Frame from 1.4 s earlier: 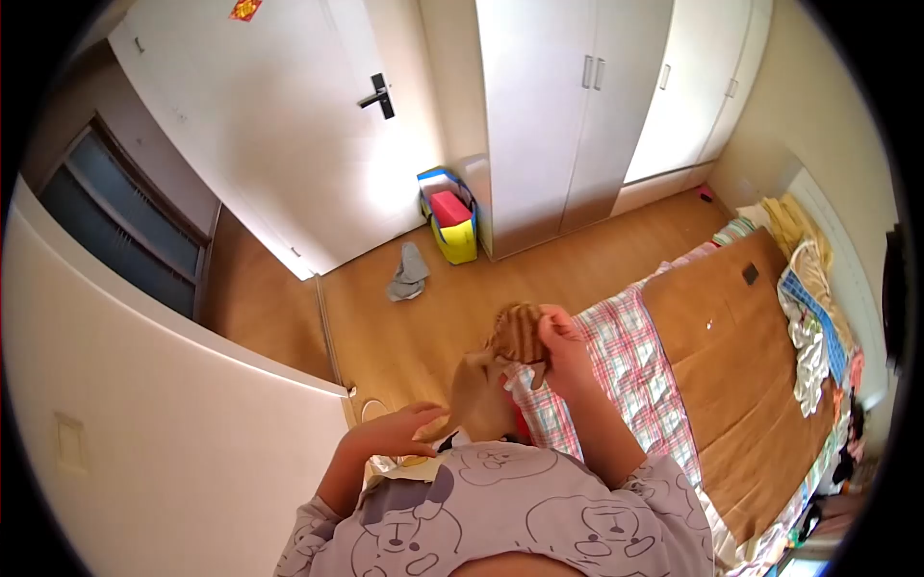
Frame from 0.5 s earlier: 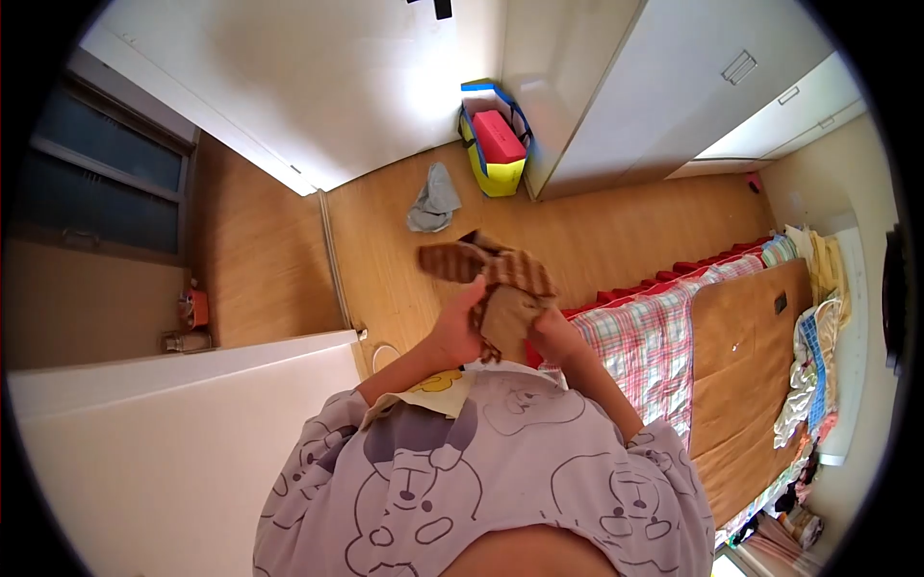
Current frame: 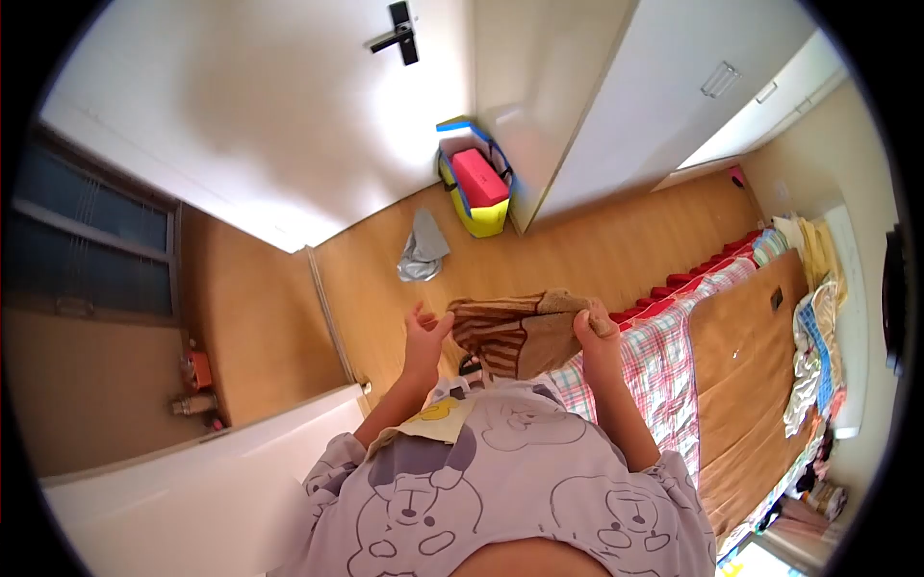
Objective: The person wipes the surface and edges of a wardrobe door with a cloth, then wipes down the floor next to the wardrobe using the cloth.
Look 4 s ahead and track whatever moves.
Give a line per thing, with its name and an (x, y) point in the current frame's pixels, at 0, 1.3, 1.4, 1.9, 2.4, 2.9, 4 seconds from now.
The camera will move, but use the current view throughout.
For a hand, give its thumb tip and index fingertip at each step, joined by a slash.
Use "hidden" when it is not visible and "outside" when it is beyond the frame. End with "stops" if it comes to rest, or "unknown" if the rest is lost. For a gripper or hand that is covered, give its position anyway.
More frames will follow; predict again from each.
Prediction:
brown striped cloth: (527, 332) (690, 43) (669, 40) (663, 38) (660, 43) (660, 16) hidden
left hand: (449, 316)/(431, 301) (636, 59)/(620, 25) (634, 42)/(623, 9) (624, 40)/(617, 10) stops
right hand: (577, 310)/(567, 311) (681, 66)/(706, 45) (660, 55)/(674, 29) (659, 51)/(667, 34) (660, 58)/(669, 39) (660, 33)/(662, 12) unknown

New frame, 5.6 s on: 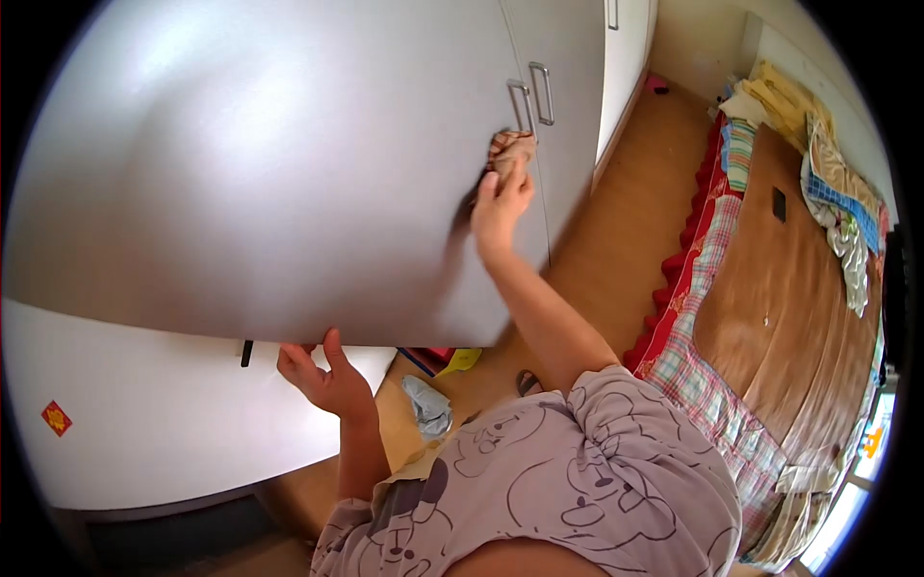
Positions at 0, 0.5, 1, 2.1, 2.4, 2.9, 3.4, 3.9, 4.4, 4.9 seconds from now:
brown striped cloth: (508, 153) (530, 168) (515, 173) (458, 309) (402, 339) (461, 323) (442, 337) (404, 350) (446, 351) (466, 354)
left hand: (328, 331)/(280, 326) (325, 330)/(287, 321) (326, 332)/(277, 324) (327, 330)/(275, 323) (330, 328)/(276, 322) (335, 326)/(275, 324) (335, 330)/(274, 329) (347, 358)/(319, 341) (423, 372)/(409, 340) (473, 347)/(455, 333)
right hand: (490, 177)/(519, 156) (516, 186)/(536, 171) (507, 186)/(523, 161) (438, 321)/(453, 298) (401, 365)/(404, 336) (454, 340)/(467, 321) (428, 356)/(442, 331) (409, 362)/(397, 355) (442, 359)/(441, 356) (455, 366)/(471, 339)

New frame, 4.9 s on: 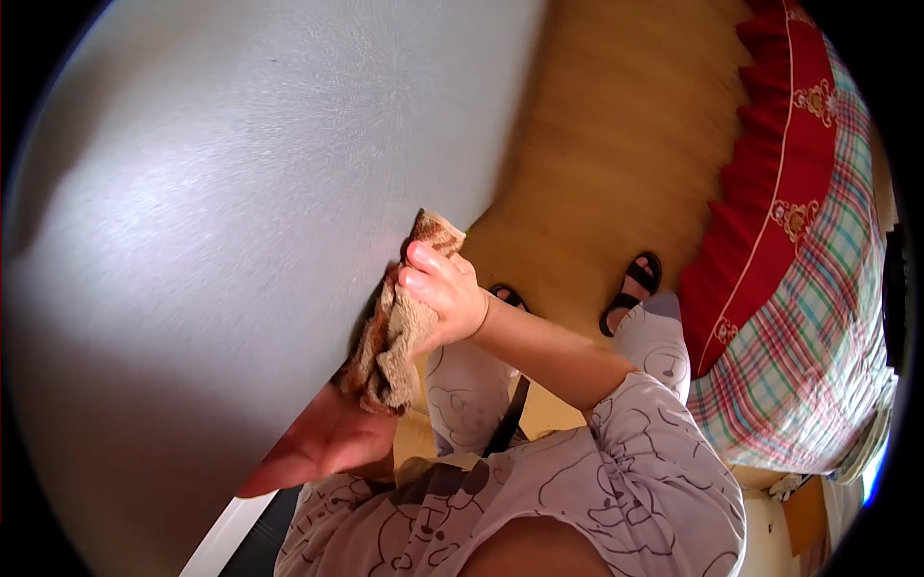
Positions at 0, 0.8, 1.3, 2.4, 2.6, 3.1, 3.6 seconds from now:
brown striped cloth: (400, 320) (458, 246) (390, 296) (396, 282) (450, 268) (447, 265) (461, 253)
left hand: (335, 463)/(199, 451) (354, 436)/(303, 425) (368, 357)/(329, 314) (355, 384)/(329, 310) (359, 393)/(325, 313) (364, 402)/(342, 306) (370, 404)/(353, 304)
right hand: (386, 355)/(389, 275) (448, 249)/(456, 214) (383, 314)/(381, 313) (419, 291)/(420, 279) (442, 277)/(448, 233) (434, 271)/(440, 258) (439, 261)/(459, 252)

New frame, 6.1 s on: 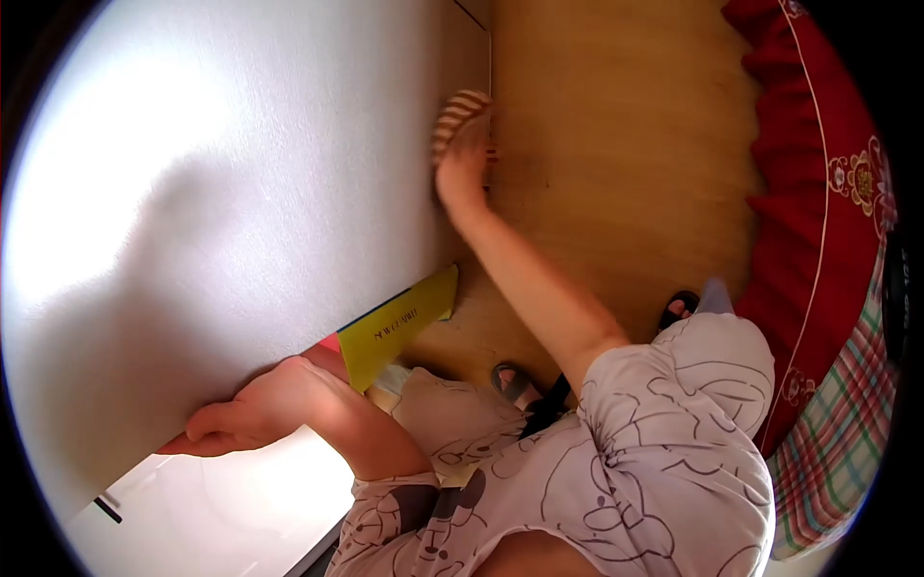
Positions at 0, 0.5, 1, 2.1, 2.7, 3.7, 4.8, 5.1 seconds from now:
brown striped cloth: (461, 127) (154, 156) (464, 31) (496, 61) outside (464, 233) (221, 373) (280, 332)
left hand: (187, 426)/(143, 434) (166, 406)/(120, 405) (172, 415)/(137, 419) (167, 408)/(136, 409) (165, 393)/(127, 386) (198, 385)/(154, 388) (257, 388)/(224, 382) (318, 350)/(277, 344)
right hand: (445, 128)/(437, 121) (167, 190)/(124, 148) (456, 13)/(443, 15) (501, 43)/(493, 41) outside (447, 239)/(435, 226) (200, 434)/(119, 384) (194, 363)/(130, 306)

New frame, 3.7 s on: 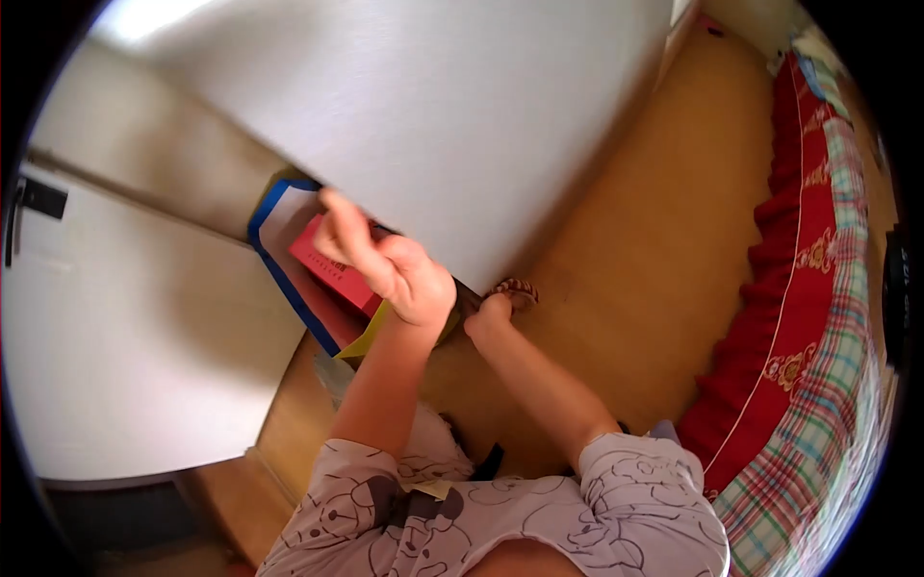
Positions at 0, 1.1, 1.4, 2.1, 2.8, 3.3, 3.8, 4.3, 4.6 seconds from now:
brown striped cloth: (513, 294) (315, 252) (419, 262) (394, 236) (239, 131) (291, 154) (239, 111) (459, 290) (436, 293)
left hand: (387, 239)/(326, 198) (349, 290)/(318, 261) (434, 297)/(421, 269) (416, 265)/(390, 233) (301, 191)/(251, 174) (318, 193)/(304, 174) (281, 166)/(264, 157) (460, 320)/(463, 289) (445, 312)/(430, 277)
right hand: (500, 290)/(494, 277) (390, 276)/(426, 161) (421, 221)/(446, 134) (386, 254)/(416, 132) (470, 221)/(495, 138) (400, 251)/(439, 133) (406, 254)/(442, 140) (385, 255)/(425, 141) (387, 375)/(364, 332)

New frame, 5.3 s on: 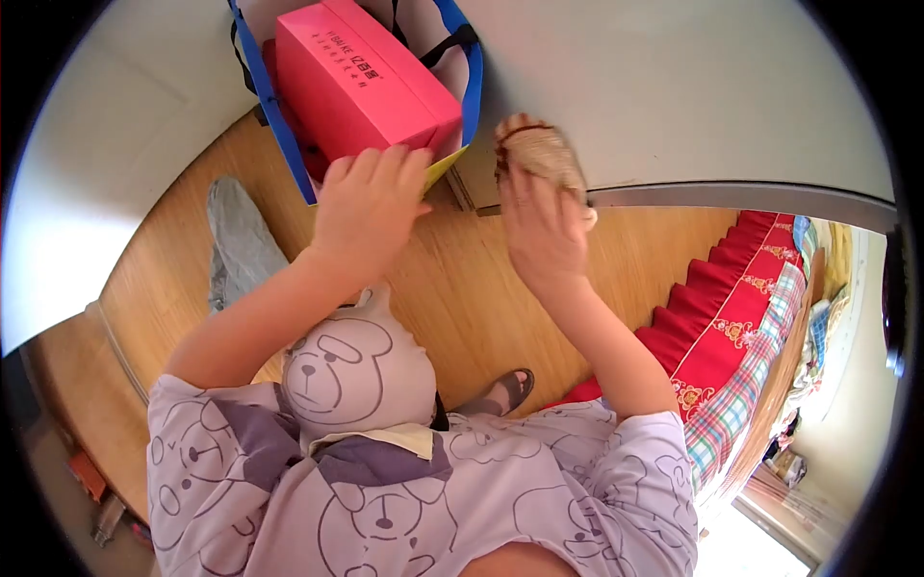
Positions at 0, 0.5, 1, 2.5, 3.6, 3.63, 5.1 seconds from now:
brown striped cloth: (540, 162) (503, 177) (503, 176) (530, 173) (522, 186) (533, 184) (500, 197)
blue and yellow tote bag holding a pink box: (361, 94) (308, 116) (224, 309) (171, 315) stops
left hand: (418, 203)/(421, 173) (282, 259)/(272, 253) (191, 465)/(188, 457) (522, 207)/(532, 162) (516, 215)/(538, 190) (522, 216)/(546, 190) (507, 223)/(504, 176)
right hand: (520, 211)/(514, 183) (491, 227)/(489, 211) (490, 229)/(485, 210) (717, 200)/(791, 185) (765, 301)/(805, 241) (764, 301)/(805, 241) (750, 234)/(811, 236)

